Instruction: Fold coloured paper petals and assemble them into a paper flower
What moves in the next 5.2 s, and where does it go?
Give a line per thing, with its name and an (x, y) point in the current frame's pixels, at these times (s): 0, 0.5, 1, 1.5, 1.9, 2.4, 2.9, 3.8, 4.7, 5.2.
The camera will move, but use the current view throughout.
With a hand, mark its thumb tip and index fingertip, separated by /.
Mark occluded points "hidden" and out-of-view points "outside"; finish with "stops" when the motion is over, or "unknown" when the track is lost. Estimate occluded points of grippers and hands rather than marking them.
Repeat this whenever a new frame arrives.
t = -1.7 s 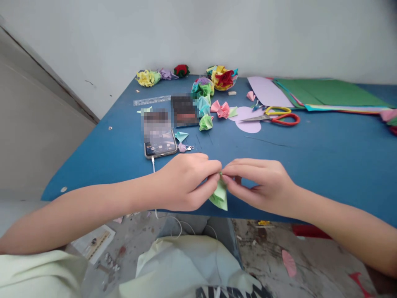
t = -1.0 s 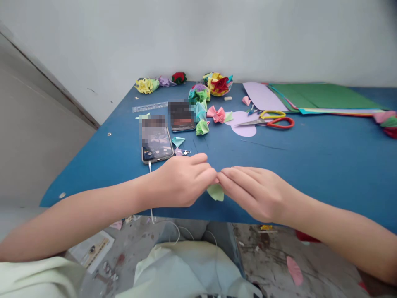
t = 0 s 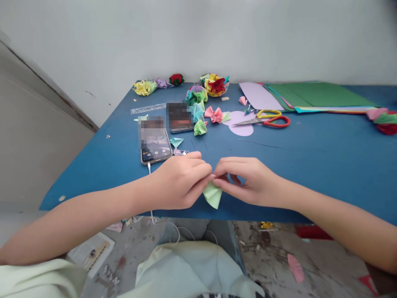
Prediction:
wide green paper petal: (213, 195) (211, 192) (214, 192) (213, 191) (214, 189) (212, 188) (211, 188) (213, 186) (211, 152) (210, 156)
left hand: (210, 179)/(202, 185) (211, 180)/(203, 183) (210, 183)/(207, 186) (208, 180)/(202, 185) (211, 177)/(204, 184) (210, 183)/(202, 186) (209, 182)/(202, 184) (211, 187)/(212, 188) (211, 155)/(219, 148) (213, 160)/(217, 157)
right hand: (217, 183)/(216, 184) (220, 182)/(213, 181) (219, 183)/(217, 184) (220, 180)/(217, 183) (220, 179)/(217, 179) (219, 180)/(217, 179) (219, 181)/(216, 181) (217, 183)/(215, 184) (227, 160)/(219, 155) (223, 160)/(218, 152)

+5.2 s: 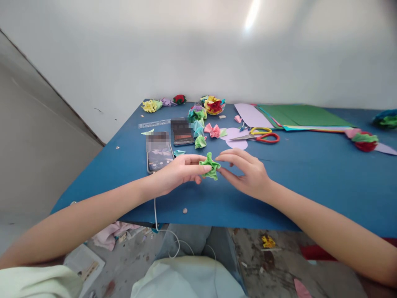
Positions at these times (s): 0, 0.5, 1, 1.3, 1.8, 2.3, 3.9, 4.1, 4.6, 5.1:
wide green paper petal: (210, 166) (208, 171) (211, 173) (211, 178) (208, 183) hidden (209, 163) (203, 155) stops
left hand: (213, 170)/(216, 167) (214, 174)/(212, 164) (208, 173)/(210, 175) (210, 175)/(207, 181) (211, 177)/(206, 180) (208, 179)/(203, 181) (208, 198)/(209, 201) (210, 208)/(210, 207) (199, 182)/(188, 191) (191, 186)/(178, 191)
right hand: (221, 170)/(216, 163) (215, 174)/(213, 171) (217, 172)/(215, 172) (215, 174)/(211, 173) (215, 180)/(211, 177) (214, 180)/(210, 181) (215, 172)/(227, 178) (206, 164)/(214, 171) (223, 185)/(227, 182) (229, 191)/(228, 185)

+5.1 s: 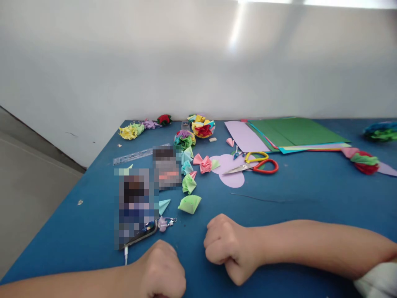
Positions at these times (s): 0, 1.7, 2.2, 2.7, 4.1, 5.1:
light blue paper petal: (163, 206) (163, 206) (163, 206) (163, 206) (198, 232) (199, 234)
narrow pink paper petal: (194, 175) (194, 175) (194, 175) (194, 175) (195, 174) (215, 212)
right hand: (232, 265)/(230, 261) (236, 230)/(235, 230) (214, 215)/(238, 214) (223, 194)/(242, 198) (199, 170)/(199, 171) (191, 152)/(190, 156)

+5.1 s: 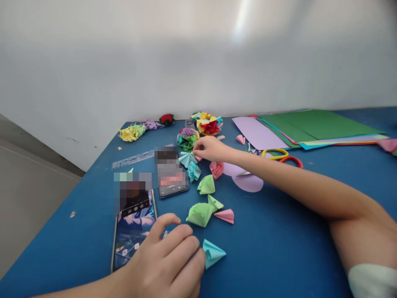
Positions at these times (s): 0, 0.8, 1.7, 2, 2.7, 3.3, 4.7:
light blue paper petal: (213, 253) (219, 259) (219, 259) (219, 259) (219, 259) (219, 259) (222, 297)
small green paper petal: (215, 203) (215, 203) (215, 203) (215, 203) (214, 243) (219, 243) (219, 243)
wide pink paper petal: (198, 157) (214, 232) (215, 254) (215, 254) (215, 254) (215, 254) (211, 249)
pale green paper petal: (193, 156) (206, 205) (199, 226) stops
left hand: (198, 263)/(204, 260) (206, 269)/(208, 248) (199, 260)/(202, 222) (201, 264)/(207, 240) (199, 229)/(197, 227) (193, 252)/(212, 233) outside
right hand: (196, 152)/(196, 157) (213, 224)/(201, 200) (231, 269)/(215, 239) (242, 242)/(220, 222) (223, 239)/(210, 231) (242, 220)/(220, 213) (224, 292)/(217, 286)

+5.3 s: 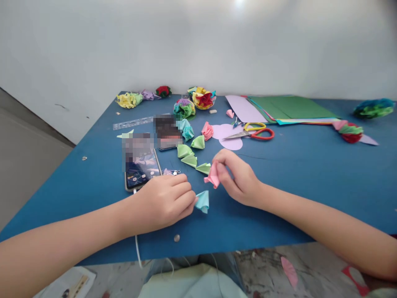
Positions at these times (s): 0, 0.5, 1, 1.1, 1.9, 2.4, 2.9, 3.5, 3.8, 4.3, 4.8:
light blue paper petal: (202, 201) (203, 205) (200, 200) (201, 192) (201, 196) (201, 194) (200, 193) (201, 194) (201, 193) (202, 190) (203, 187)
small green paper petal: (204, 168) (204, 168) (204, 168) (204, 168) (204, 168) (203, 169) (209, 158) (215, 151) (224, 176) (211, 204) (221, 193)
wide pink paper petal: (213, 176) (218, 196) (214, 209) (211, 208) (205, 211) (204, 205) (203, 204) (203, 205) (205, 202) (208, 211) (207, 200)
left hand: (193, 201)/(188, 204) (196, 205)/(188, 206) (194, 204)/(190, 206) (193, 204)/(191, 207) (193, 203)/(198, 200) (193, 200)/(195, 204) (193, 200)/(194, 203) (192, 200)/(195, 203) (194, 198)/(194, 202) (197, 197)/(200, 205) (196, 194)/(198, 198)
right hand: (212, 171)/(209, 174) (217, 183)/(211, 191) (213, 199)/(206, 200) (210, 200)/(204, 198) (208, 204)/(207, 200) (206, 169)/(207, 164) (210, 165)/(211, 165) (225, 155)/(218, 147) (227, 166)/(207, 164) (209, 196)/(201, 193) (219, 184)/(213, 183)

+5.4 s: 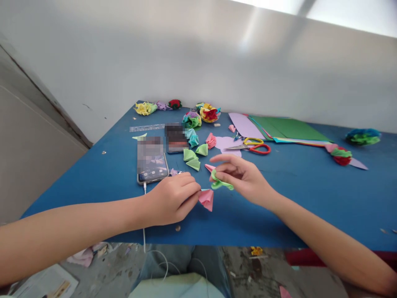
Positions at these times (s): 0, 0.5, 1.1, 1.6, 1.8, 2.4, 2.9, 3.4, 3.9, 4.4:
small green paper petal: (220, 180) (208, 201) (207, 197) (207, 201) (207, 205) (205, 195) (206, 195) (207, 197) (206, 195) (206, 202)
narrow pink paper petal: (210, 168) (210, 168) (210, 168) (210, 168) (210, 168) (209, 165) (207, 168) (212, 173) (213, 178) (215, 197)
wide pink paper petal: (207, 199) (206, 201) (205, 204) (203, 207) (202, 211) (202, 205) (203, 204) (203, 206) (203, 204) (207, 208)
right hand: (219, 172)/(211, 159) (209, 194)/(205, 194) (209, 190)/(206, 191) (212, 196)/(203, 195) (211, 200)/(203, 200) (214, 170)/(210, 168) (213, 170)/(210, 168) (211, 177)/(206, 171) (216, 173)/(205, 170) (215, 185)/(210, 191)

